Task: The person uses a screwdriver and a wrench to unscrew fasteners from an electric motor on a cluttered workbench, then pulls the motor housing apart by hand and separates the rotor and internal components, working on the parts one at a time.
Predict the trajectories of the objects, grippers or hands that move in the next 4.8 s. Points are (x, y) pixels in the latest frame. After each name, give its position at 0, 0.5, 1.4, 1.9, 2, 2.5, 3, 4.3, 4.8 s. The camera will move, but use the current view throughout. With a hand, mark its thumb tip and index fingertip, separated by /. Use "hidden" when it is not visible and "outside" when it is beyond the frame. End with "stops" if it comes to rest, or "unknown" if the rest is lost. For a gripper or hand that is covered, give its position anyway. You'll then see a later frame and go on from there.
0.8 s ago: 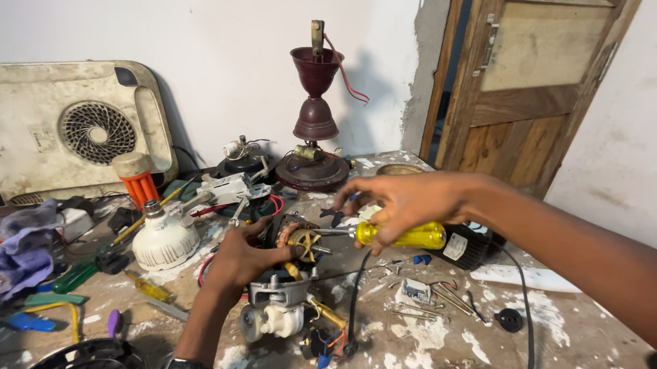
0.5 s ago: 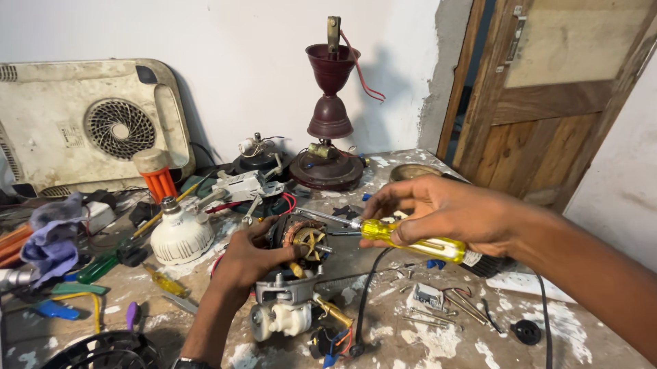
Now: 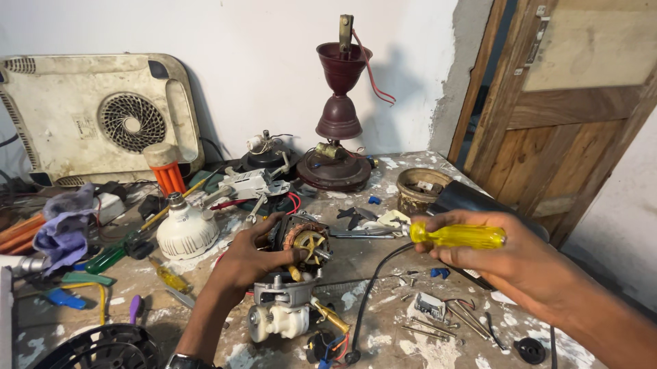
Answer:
yellow-handled screwdriver: (443, 236) (411, 266) (399, 259) (392, 200) (387, 192) (365, 199) (342, 161) (269, 168) (308, 134)
electric fan motor assembly: (294, 269) (289, 274) (293, 270) (303, 273) (306, 274) (305, 272) (302, 263) (291, 278) (300, 276)
left hand: (302, 258)/(283, 217) (297, 262)/(277, 223) (275, 241)/(271, 232) (285, 241)/(285, 236) (289, 243)/(288, 235) (286, 239)/(286, 236) (275, 221)/(288, 234) (280, 218)/(275, 215) (296, 203)/(308, 212)
right hand: (438, 251)/(416, 227) (405, 280)/(414, 260) (405, 290)/(399, 273) (383, 233)/(375, 205) (375, 225)/(369, 195) (356, 232)/(344, 205) (327, 198)/(334, 174) (276, 203)/(260, 177) (299, 160)/(292, 145)

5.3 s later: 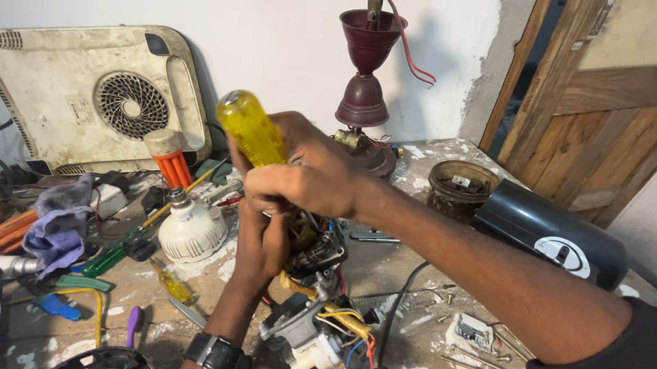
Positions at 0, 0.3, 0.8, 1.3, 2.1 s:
yellow-handled screwdriver: (261, 146) (305, 136) (399, 154) (416, 185) (350, 205)
electric fan motor assembly: (313, 275) (320, 273) (321, 258) (307, 267) (322, 264)
left hand: (278, 207)/(274, 198) (305, 197)/(313, 199) (308, 155)/(321, 182) (258, 165)/(295, 200) (315, 161)/(325, 192)
right hand: (255, 185)/(256, 181) (292, 175)/(285, 170) (367, 180)/(368, 167) (380, 199)/(386, 183) (360, 223)/(348, 189)

